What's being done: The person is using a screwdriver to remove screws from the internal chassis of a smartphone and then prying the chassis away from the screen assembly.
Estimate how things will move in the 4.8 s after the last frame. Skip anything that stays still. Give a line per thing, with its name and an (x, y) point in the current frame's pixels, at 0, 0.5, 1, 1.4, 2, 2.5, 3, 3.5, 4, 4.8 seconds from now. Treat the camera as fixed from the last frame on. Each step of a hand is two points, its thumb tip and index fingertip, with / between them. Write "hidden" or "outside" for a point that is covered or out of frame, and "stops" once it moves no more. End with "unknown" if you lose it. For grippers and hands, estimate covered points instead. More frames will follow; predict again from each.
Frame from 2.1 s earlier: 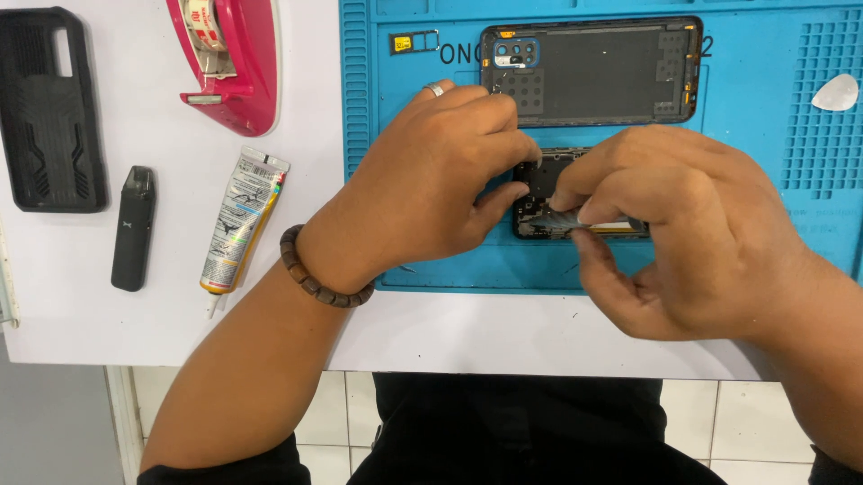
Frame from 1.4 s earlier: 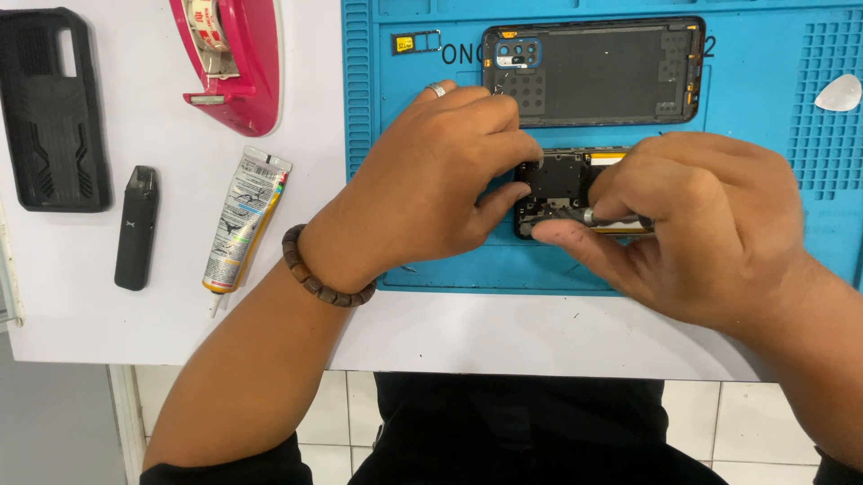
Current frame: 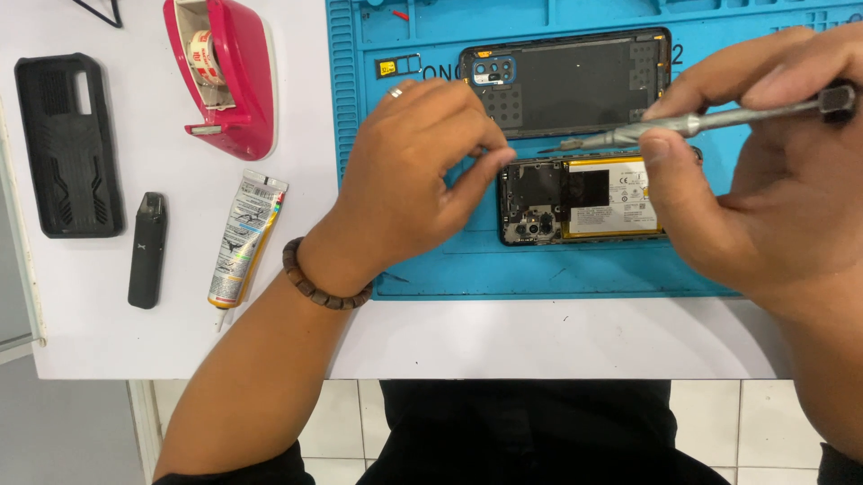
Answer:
silver precision screwdriver: (694, 124) (585, 215) (579, 222) (574, 228) (566, 238) (537, 243) (547, 240) (547, 237) (550, 238) (572, 230)
left hand: (511, 146)/(491, 157) (472, 113)/(478, 112) (514, 131)/(507, 126) (517, 142)/(511, 132) (509, 156)/(498, 142) (508, 158)/(490, 153) (508, 194)/(501, 176) (507, 197)/(494, 182) (507, 198)/(494, 181) (508, 197)/(507, 173)
right hand: (655, 123)/(757, 104) (564, 227)/(602, 189) (531, 245)/(565, 229) (577, 236)/(571, 244) (517, 260)/(579, 223) (534, 245)/(564, 251) (562, 236)/(562, 236) (555, 249)/(565, 231) (515, 282)/(571, 227) (551, 231)/(595, 211)

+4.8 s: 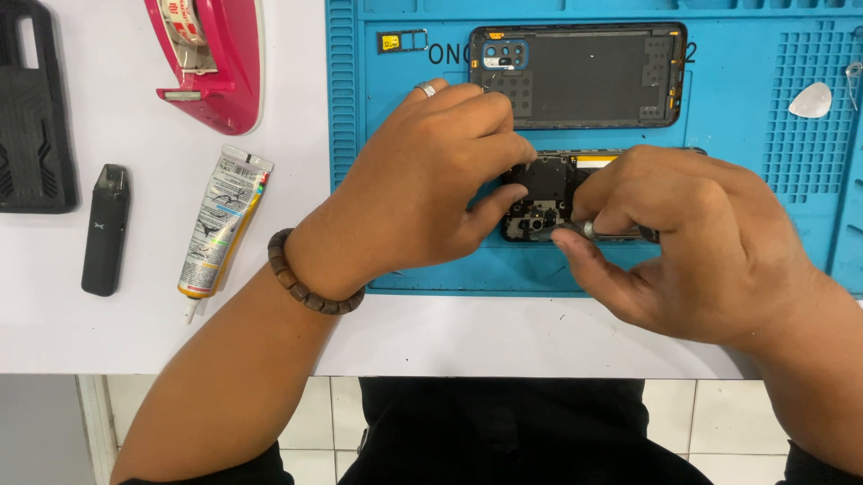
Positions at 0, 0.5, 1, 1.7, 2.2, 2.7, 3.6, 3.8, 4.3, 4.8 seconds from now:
silver precision screwdriver: (591, 230) (686, 177) (793, 120) (816, 101) (817, 103) (821, 100) (811, 88) (764, 142) (637, 212) (697, 178)
black internal chassis cover with foil flap: (538, 195) (538, 195) (538, 195) (538, 195) (553, 191) (554, 189) (594, 190) (607, 187) (611, 195) (663, 185)
left hand: (518, 192)/(520, 167) (545, 192)/(538, 198) (489, 89)/(511, 59) (524, 238)/(581, 137) (532, 229)/(583, 140) (537, 229)/(579, 131) (588, 243)/(596, 149) (612, 247)/(608, 138) (635, 259)/(633, 121) (586, 270)/(612, 184)
right hand: (566, 230)/(618, 212) (637, 179)/(749, 156) (756, 105)/outside (773, 84)/outside (771, 91)/outside (802, 76)/(840, 84) outside/(808, 72) (772, 183)/(717, 91) (620, 247)/(615, 144) (648, 247)/(675, 119)

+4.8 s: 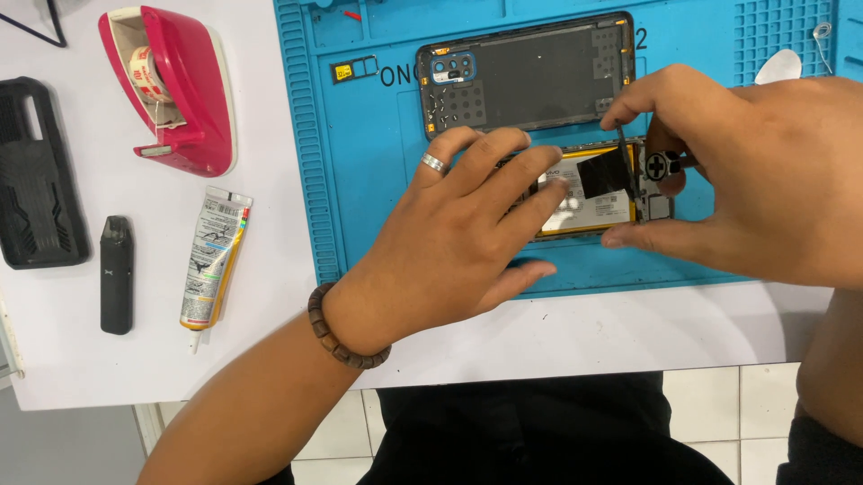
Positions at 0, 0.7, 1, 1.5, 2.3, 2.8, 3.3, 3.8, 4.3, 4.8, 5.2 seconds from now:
silver precision screwdriver: (658, 166) (682, 163) (690, 163) (698, 161) (724, 154) (743, 152) (754, 149) (726, 169) (691, 192) (646, 222) (655, 200)
black internal chassis cover with foil flap: (630, 175) (649, 167) (654, 165) (661, 162) (681, 154) (697, 152) (708, 148) (765, 78) (625, 128) (580, 228) (581, 258)
small strip of clear film: hidden hidden hidden hidden hidden hidden hidden (605, 145) (580, 164) (551, 188) (524, 210)
left hand: (554, 270)/(561, 185) (548, 255)/(565, 180) (549, 250)/(565, 180) (547, 249)/(562, 181) (547, 249)/(562, 183) (546, 249)/(561, 183) (547, 250)/(561, 182) (567, 230)/(562, 160) (524, 197)/(516, 197) (535, 246)/(545, 240) (525, 214)/(524, 205)
right hand: (620, 239)/(627, 110) (629, 236)/(642, 113) (634, 235)/(647, 114) (637, 237)/(651, 115) (651, 235)/(673, 108) (667, 236)/(689, 107) (677, 230)/(696, 101) (708, 170)/(723, 53) (620, 155)/(572, 126) (559, 241)/(549, 169) (560, 211)/(571, 207)

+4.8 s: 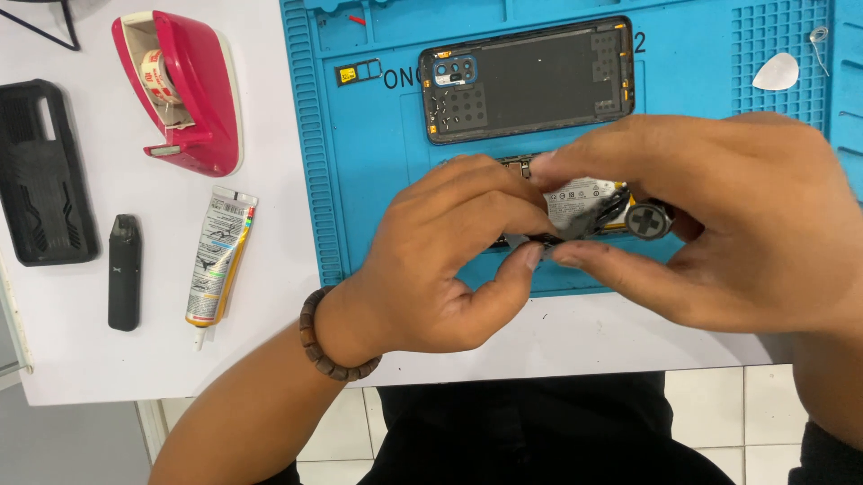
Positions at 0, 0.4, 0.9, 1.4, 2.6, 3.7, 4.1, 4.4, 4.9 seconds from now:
silver precision screwdriver: (647, 220) (656, 197) (649, 189) (652, 182) (662, 172) (668, 167) (668, 164) stops
black internal chassis cover with foil flap: (583, 226) (583, 255) (594, 252) (598, 254) (601, 250) (603, 248) (603, 245) stops
small strip of clear film: (554, 186) (527, 207) hidden hidden hidden hidden hidden hidden hidden
left hand: (538, 242)/(547, 236) (528, 210)/(527, 201) (524, 212)/(534, 213) (520, 211)/(540, 215) (527, 207)/(546, 210) stops
right hand: (562, 238)/(552, 167) (562, 209)/(574, 205) (578, 189)/(580, 210) (582, 183)/(583, 209) (584, 175)/(591, 203) (586, 169)/(598, 193) (588, 163)/(597, 187) stops

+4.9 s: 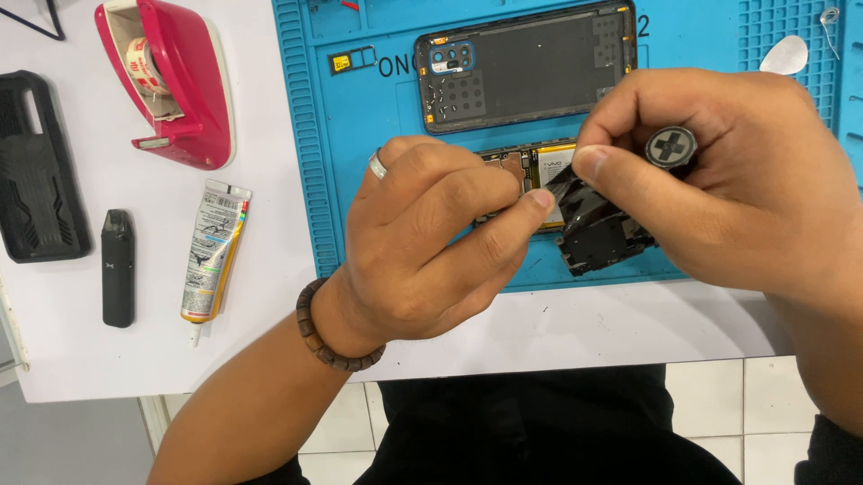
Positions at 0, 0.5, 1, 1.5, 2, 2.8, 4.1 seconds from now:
silver precision screwdriver: (670, 147) (674, 142) (676, 137) (681, 133) (688, 130) hidden outside
black internal chassis cover with foil flap: (601, 233) (602, 231) (602, 227) (605, 224) (609, 222) (711, 124) (705, 103)
small strip of clear film: hidden (554, 197) (554, 197) (555, 197) (557, 199) (402, 155) hidden
left hand: (519, 196)/(542, 201) (523, 194)/(542, 198) (526, 191)/(540, 198) (526, 194)/(539, 198) (523, 192)/(539, 201) (439, 130)/(380, 157) (246, 8)/outside
right hand: (587, 145)/(596, 173) (590, 139)/(596, 168) (592, 134)/(595, 163) (600, 129)/(601, 155) (604, 120)/(605, 151) outside/(773, 42) outside/(759, 22)

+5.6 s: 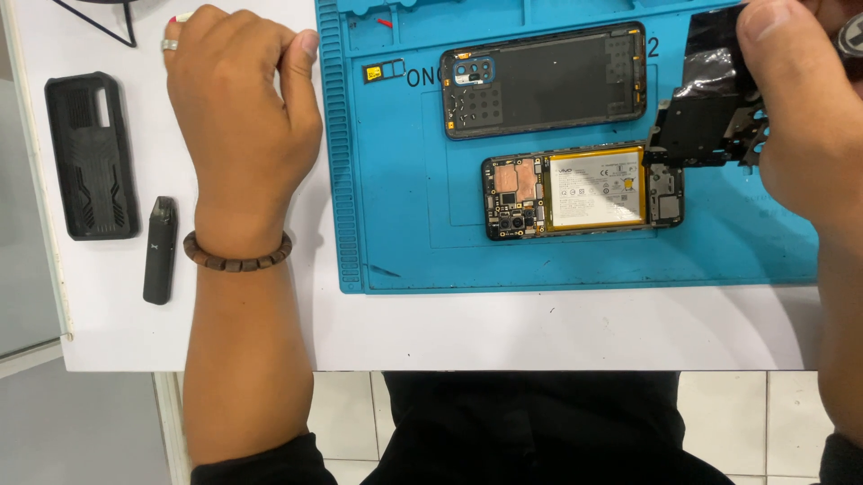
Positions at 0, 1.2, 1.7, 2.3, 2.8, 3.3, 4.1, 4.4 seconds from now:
silver precision screwdriver: hidden (783, 84) (825, 31) (842, 37) (826, 39) (764, 84) (712, 96) (682, 106)
opened smartphone with exposed battery: (583, 191) (583, 191) (583, 191) (583, 191) (583, 191) (583, 187) (539, 196) (509, 202)
black internal chassis cover with foil flap: hidden (455, 61) outside outside stops
left hand: (297, 28)/(287, 82) (426, 92)/(435, 64) outside outside (525, 4)/outside (555, 240)/(548, 154) (506, 237)/(522, 157) (476, 236)/(493, 165)

